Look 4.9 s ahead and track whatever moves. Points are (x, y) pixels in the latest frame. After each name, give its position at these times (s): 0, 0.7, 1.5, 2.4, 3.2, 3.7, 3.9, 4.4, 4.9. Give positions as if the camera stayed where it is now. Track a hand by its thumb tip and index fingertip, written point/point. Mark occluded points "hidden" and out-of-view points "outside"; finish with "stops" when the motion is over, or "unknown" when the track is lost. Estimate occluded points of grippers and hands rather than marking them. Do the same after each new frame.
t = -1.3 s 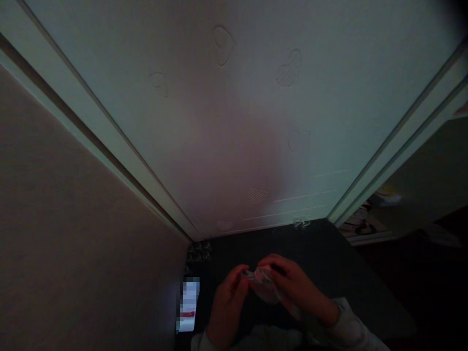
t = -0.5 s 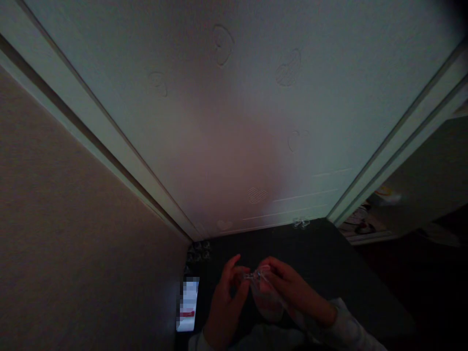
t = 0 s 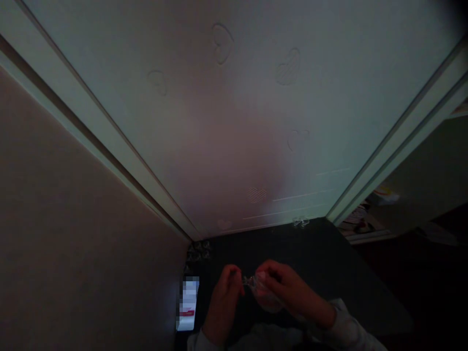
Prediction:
pink cloth: (268, 292) (268, 296) (268, 296) (261, 292) (256, 298) (257, 300) (257, 301) (259, 301) (260, 312)
left hand: (239, 271)/(243, 275) (248, 284)/(249, 278) (242, 273)/(250, 281) (246, 278)/(252, 283) (247, 282)/(246, 270) (246, 283)/(248, 273) (245, 280)/(247, 271) (248, 280)/(249, 276) (249, 284)/(250, 284)
right hand: (258, 274)/(256, 280) (261, 275)/(262, 281) (259, 278)/(263, 283) (260, 279)/(259, 285) (262, 303)/(251, 291) (267, 314)/(253, 293) (271, 314)/(252, 287) (263, 278)/(258, 289) (252, 292)/(250, 296)

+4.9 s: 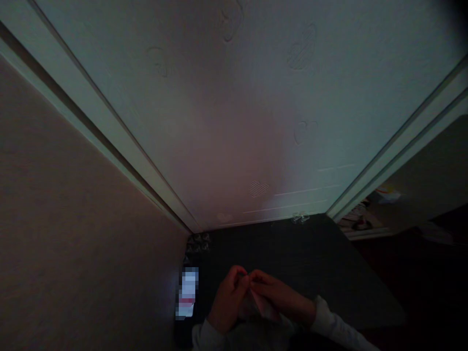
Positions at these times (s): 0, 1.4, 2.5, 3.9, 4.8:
pink cloth: (258, 303) (255, 299) (260, 274) (256, 288) (261, 281)
left hand: (248, 276)/(249, 276) (249, 276)/(246, 268) (253, 279)/(250, 282) (249, 287)/(249, 285) (257, 294)/(251, 290)
right hand: (250, 283)/(249, 287) (259, 266)/(252, 274) (267, 256)/(253, 269) (250, 296)/(246, 286) (255, 267)/(257, 273)

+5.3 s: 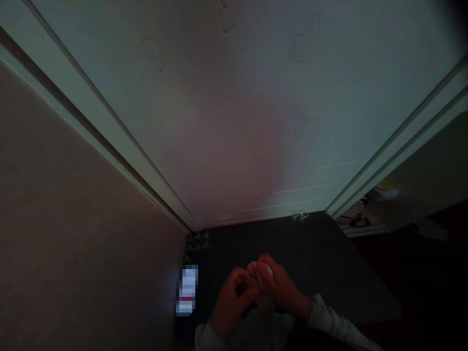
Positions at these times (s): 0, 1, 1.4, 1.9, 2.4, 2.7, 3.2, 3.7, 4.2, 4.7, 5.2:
pink cloth: (263, 278) (260, 276) (260, 275) (261, 270) (261, 270) (261, 267) (261, 272) (258, 273) (259, 272) (263, 270) (264, 273)
small clear plastic clip: (253, 280) hidden hidden (255, 279) (262, 276) (262, 277) (262, 279) (254, 274) (251, 274) (252, 269) (254, 269)
left hand: (257, 289)/(251, 284) (262, 295)/(259, 292) (261, 295)/(258, 292) (262, 293)/(259, 291) (265, 293)/(263, 291) (261, 289)/(260, 288) (265, 293)/(260, 290) (255, 278)/(251, 281) (256, 275)/(251, 281) (261, 279)/(256, 282) (262, 279)/(257, 284)
right hand: (256, 263)/(256, 273) (258, 259)/(256, 275) (259, 259)/(256, 273) (257, 262)/(258, 269) (264, 257)/(257, 266) (255, 265)/(256, 265) (265, 258)/(257, 273) (261, 260)/(249, 265) (254, 270)/(250, 264) (256, 265)/(257, 272) (262, 259)/(256, 273)

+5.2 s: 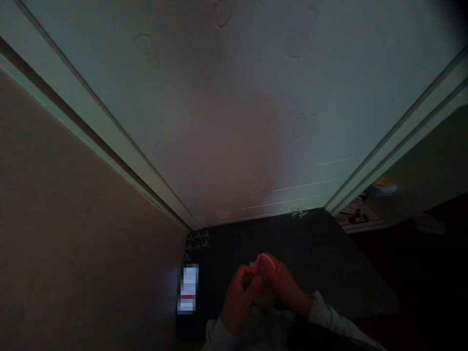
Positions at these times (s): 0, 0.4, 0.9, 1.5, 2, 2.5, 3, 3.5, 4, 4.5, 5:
small clear plastic clip: (254, 266) (254, 270) (255, 274) (259, 272) (257, 275) (262, 269) (258, 274) (255, 274) (262, 273) (258, 276) (253, 270)
left hand: (262, 276)/(257, 281) (255, 267)/(259, 277) (250, 266)/(259, 281) (261, 277)/(256, 272) (261, 282)/(258, 279) (263, 288)/(261, 270) (261, 285)/(256, 276) (255, 276)/(251, 287) (252, 272)/(254, 291) (248, 267)/(259, 298) (245, 265)/(256, 297)
right hand: (262, 257)/(256, 271) (254, 261)/(255, 267) (258, 258)/(254, 263) (263, 250)/(257, 264) (256, 259)/(254, 260) (266, 248)/(258, 262) (259, 254)/(256, 262) (255, 263)/(254, 263) (267, 254)/(255, 266) (263, 254)/(259, 269) (259, 266)/(252, 260)

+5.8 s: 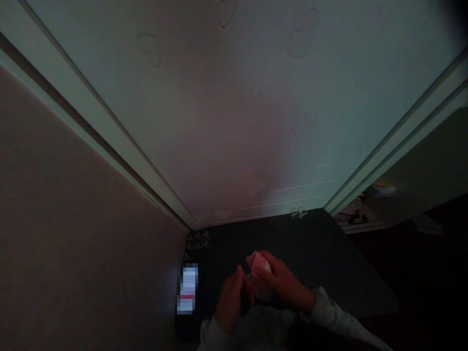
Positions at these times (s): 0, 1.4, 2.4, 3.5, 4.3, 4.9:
pink cloth: (259, 268) (252, 259) (256, 264) hidden (255, 265) (258, 264)
small clear plastic clip: (249, 277) hidden (251, 265) stops
left hand: (241, 265)/(252, 293) (252, 273)/(251, 272) (253, 272)/(253, 275) (242, 263)/(250, 291) (242, 261)/(249, 293) (252, 271)/(247, 264)
right hand: (254, 267)/(251, 261) (255, 263)/(251, 250) (261, 257)/(252, 255) unknown

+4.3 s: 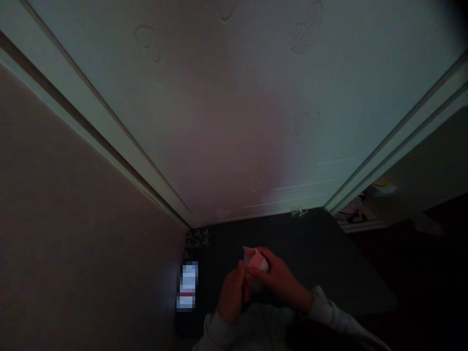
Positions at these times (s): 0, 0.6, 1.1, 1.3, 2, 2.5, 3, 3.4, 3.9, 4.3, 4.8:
pink cloth: (255, 263) (257, 262) (259, 262) (260, 264) (260, 266) (265, 268) stops
small clear plastic clip: (248, 264) (249, 265) (256, 264) (251, 269) (254, 271) (258, 270) (261, 276) (259, 274) (252, 265) (257, 271) (252, 268)
left hand: (241, 260)/(249, 292) (252, 269)/(247, 262) (256, 271)/(253, 274) (250, 268)/(252, 281) (250, 265)/(255, 294) (261, 283)/(254, 265) (264, 288)/(258, 281) (261, 281)/(258, 284) (253, 272)/(255, 281) (262, 284)/(259, 273) (253, 272)/(255, 283)
right hand: (251, 270)/(250, 256) (256, 258)/(252, 256) (264, 251)/(255, 255) (258, 258)/(254, 256) (263, 255)/(257, 260) (265, 249)/(262, 260) (263, 251)/(263, 264) (263, 251)/(262, 265) (261, 255)/(262, 267) (264, 250)/(262, 266) (263, 253)/(259, 269)

